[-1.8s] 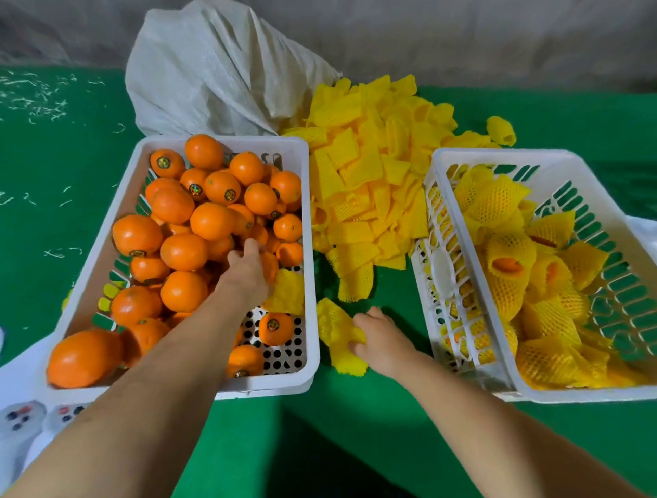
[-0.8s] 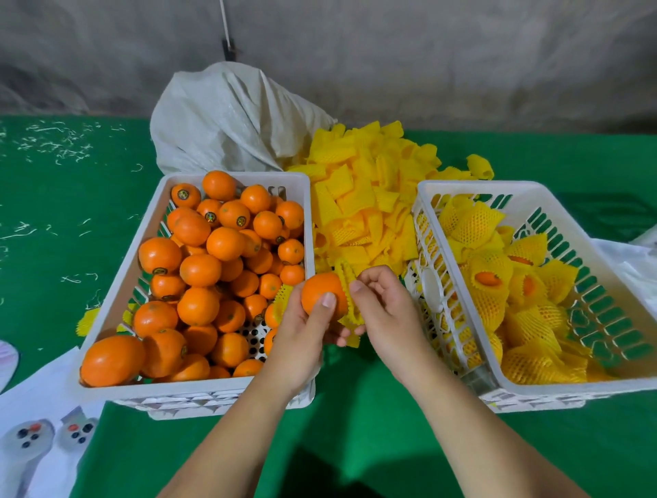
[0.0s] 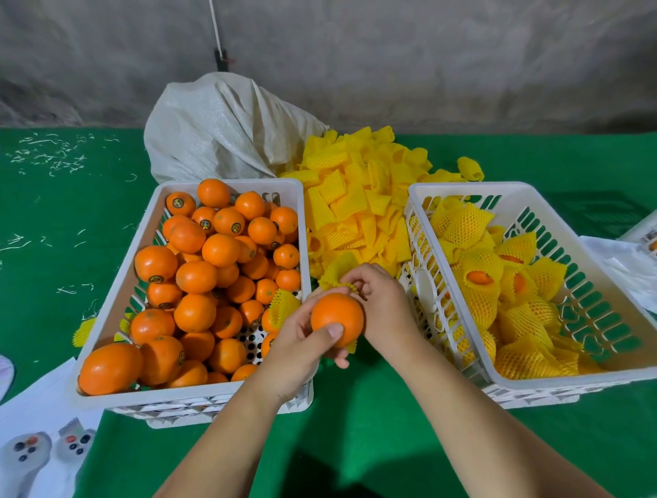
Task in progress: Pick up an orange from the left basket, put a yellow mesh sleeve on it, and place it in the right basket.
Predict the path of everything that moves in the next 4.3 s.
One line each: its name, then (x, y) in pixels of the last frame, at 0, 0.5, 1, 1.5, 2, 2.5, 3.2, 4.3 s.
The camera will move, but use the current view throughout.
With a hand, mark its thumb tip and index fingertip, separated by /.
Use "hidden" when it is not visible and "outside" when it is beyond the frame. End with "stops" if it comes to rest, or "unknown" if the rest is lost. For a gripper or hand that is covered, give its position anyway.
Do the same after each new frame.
orange: (338, 317) (304, 300) (322, 303) (319, 312) (342, 302) (372, 273) (504, 237) (504, 237)
yellow mesh sleeve: (340, 272) (325, 285) (332, 286) (323, 304) (342, 298) (372, 272) (505, 237) (505, 237)
orange: (269, 346) (269, 346) (269, 346) (269, 346) (269, 346) (269, 346) (269, 346) (283, 345)
left hand: (349, 326)/(351, 295) (328, 295)/(289, 272) (344, 304)/(317, 288) (331, 299)/(323, 303) (347, 309)/(332, 302) (360, 323)/(368, 301) (281, 348)/(278, 309) (286, 357)/(289, 325)
right hand: (347, 294)/(341, 288) (339, 296)/(337, 291) (338, 308)/(328, 297) (326, 294)/(352, 261) (362, 271)/(354, 264) (352, 266)/(387, 240) (347, 299)/(358, 259) (316, 302)/(311, 299)

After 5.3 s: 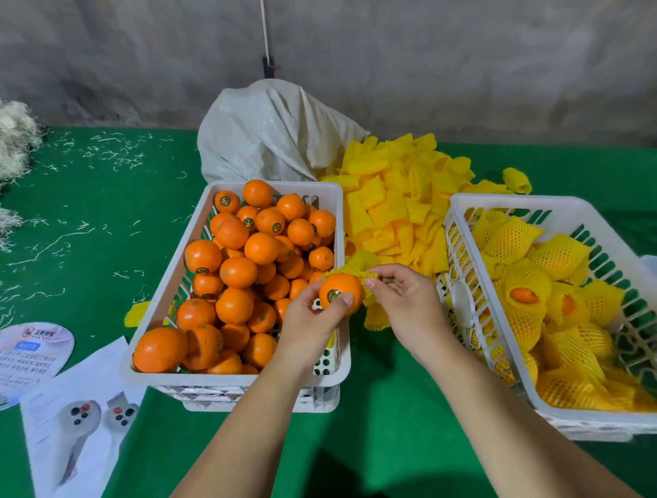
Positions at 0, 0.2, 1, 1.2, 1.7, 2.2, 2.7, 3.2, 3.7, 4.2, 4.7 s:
orange: (340, 293) (333, 290) (327, 291) (334, 292) (331, 283) (326, 281) (391, 306) (482, 288) (560, 272) stops
yellow mesh sleeve: (358, 269) (350, 280) (329, 281) (335, 285) (333, 278) (331, 274) (393, 309) (479, 285) (557, 263) stops
orange: hidden hidden hidden hidden hidden hidden hidden (251, 257) (320, 251) (376, 287) (377, 287)
left hand: (351, 294)/(340, 279) (349, 287)/(309, 272) (334, 297)/(332, 281) (329, 308)/(331, 287) (333, 294)/(328, 278) (337, 292)/(338, 283) (393, 342)/(370, 283) (270, 273)/(258, 234) (343, 261)/(309, 231) (393, 302)/(368, 262) (395, 303)/(369, 262)
right hand: (365, 278)/(365, 271) (361, 283)/(361, 280) (359, 301)/(353, 292) (350, 309)/(354, 280) (368, 290)/(358, 273) (343, 304)/(341, 273) (384, 273)/(376, 275) (496, 236)/(535, 218) (414, 283)/(422, 257) (419, 278)/(427, 262) (426, 265)/(430, 256)

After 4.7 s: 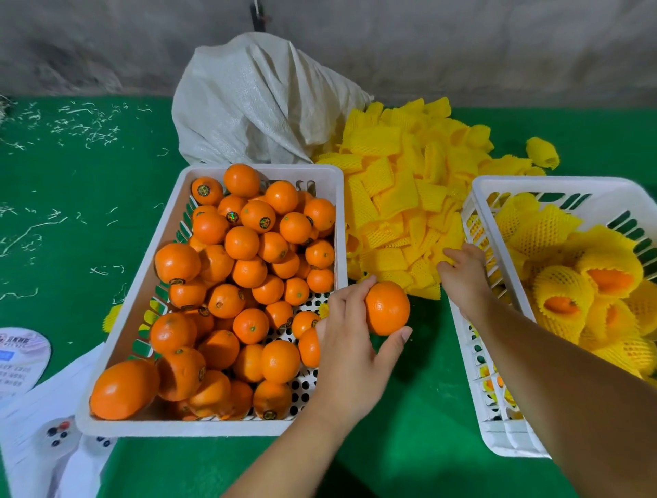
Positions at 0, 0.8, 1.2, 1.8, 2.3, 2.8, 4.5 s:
orange: (387, 308) (417, 335) (422, 347) (381, 328) (365, 305) (333, 320) (556, 239)
yellow mesh sleeve: (449, 257) (410, 281) (417, 282) (399, 285) (374, 278) (341, 301) (557, 237)
yellow mesh sleeve: (323, 310) (323, 310) (323, 310) (323, 310) hidden hidden (329, 326)
left hand: (410, 329)/(378, 277) (438, 366)/(411, 299) (437, 382)/(422, 316) (410, 339)/(359, 290) (380, 318)/(355, 282) (359, 320)/(327, 294) (330, 341)/(327, 306)
right hand: (441, 261)/(445, 249) (416, 286)/(417, 257) (440, 299)/(422, 285) (426, 299)/(416, 264) (387, 309)/(376, 284) (366, 329)/(367, 295) (515, 257)/(566, 230)

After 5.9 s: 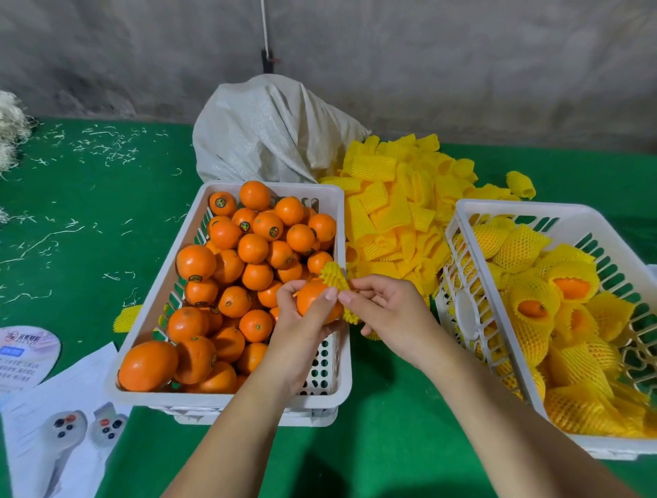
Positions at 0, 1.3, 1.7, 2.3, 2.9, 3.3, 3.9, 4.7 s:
orange: (317, 301) (353, 301) (342, 292) (340, 321) (350, 334) (395, 329) (549, 261) (549, 261)
yellow mesh sleeve: (337, 281) (370, 273) (347, 272) (348, 311) (350, 327) (393, 325) (545, 259) (545, 259)
orange: hidden hidden hidden hidden hidden hidden (279, 386) (311, 386)
left hand: (335, 290)/(316, 280) (372, 301)/(345, 267) (350, 288)/(355, 280) (347, 322)/(316, 304) (364, 324)/(339, 300) (379, 340)/(371, 294) (314, 371)/(299, 330) (315, 392)/(317, 355)
right hand: (345, 289)/(340, 288) (384, 271)/(382, 268) (352, 318)/(352, 287) (358, 342)/(352, 326) (372, 294)/(362, 283) (372, 301)/(384, 280) (490, 262)/(518, 248) (381, 339)/(378, 322)

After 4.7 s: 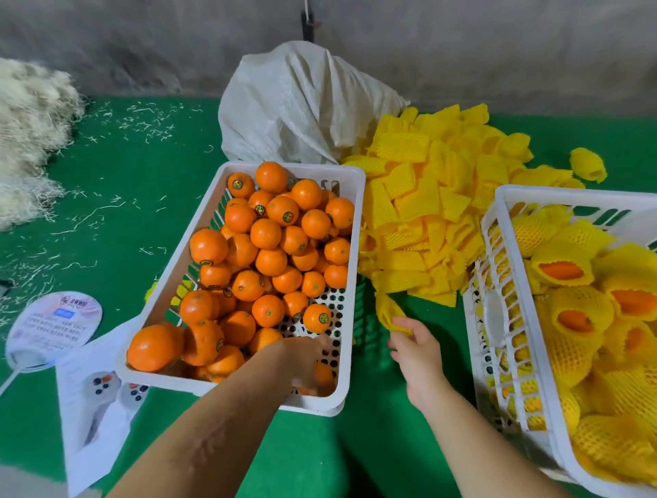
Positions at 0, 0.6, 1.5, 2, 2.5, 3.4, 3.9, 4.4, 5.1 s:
orange: (316, 378) (325, 288) (366, 322) (391, 338) (357, 322) (344, 302) (360, 307) (377, 309) (376, 305)
yellow mesh sleeve: (391, 313) (385, 318) (392, 329) (406, 299) (384, 292) (363, 289) (365, 292) (372, 303) (376, 302)
left hand: (319, 385)/(327, 346) (343, 295)/(320, 273) (364, 322)/(368, 290) (400, 350)/(384, 317) (397, 334)/(346, 292) (365, 312)/(347, 290) (377, 318)/(345, 278) (379, 329)/(352, 300) (402, 347)/(362, 287)
right hand: (394, 336)/(392, 319) (403, 337)/(394, 309) (389, 321)/(393, 292) (402, 298)/(404, 289) (406, 314)/(411, 289) (397, 328)/(392, 318) (396, 330)/(398, 318) (401, 323)/(403, 310) (366, 326)/(387, 275)

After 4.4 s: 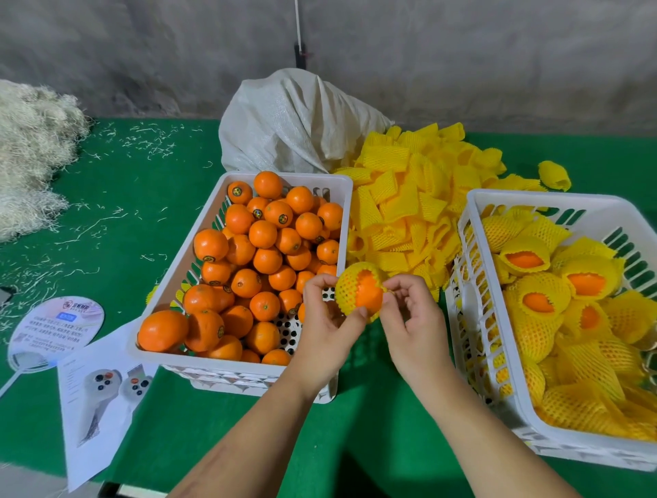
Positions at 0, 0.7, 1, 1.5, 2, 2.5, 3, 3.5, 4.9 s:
orange: (362, 292) (362, 289) (360, 284) (363, 291) (536, 213) (500, 229) stops
yellow mesh sleeve: (358, 287) (362, 287) (360, 281) (364, 289) (536, 209) (502, 227) stops
orange: (309, 312) (309, 312) (309, 312) (309, 312) (309, 312) (309, 312) (314, 310) (355, 290) (353, 301)
yellow mesh sleeve: hidden hidden hidden hidden (388, 287) (388, 287) (389, 288) (370, 263) (361, 263)
left hand: (364, 303)/(340, 281) (383, 318)/(348, 268) (378, 313)/(341, 262) (380, 305)/(353, 266) (329, 277)/(321, 263) (322, 342)/(323, 311) (312, 317)/(307, 298) (357, 290)/(349, 271) (366, 313)/(359, 281)
right hand: (381, 295)/(383, 286) (352, 300)/(369, 257) (373, 283)/(366, 253) (363, 278)/(365, 253) (528, 195)/(542, 190) (389, 319)/(386, 287) (398, 286)/(397, 282) (372, 273)/(374, 268) (366, 300)/(360, 280)

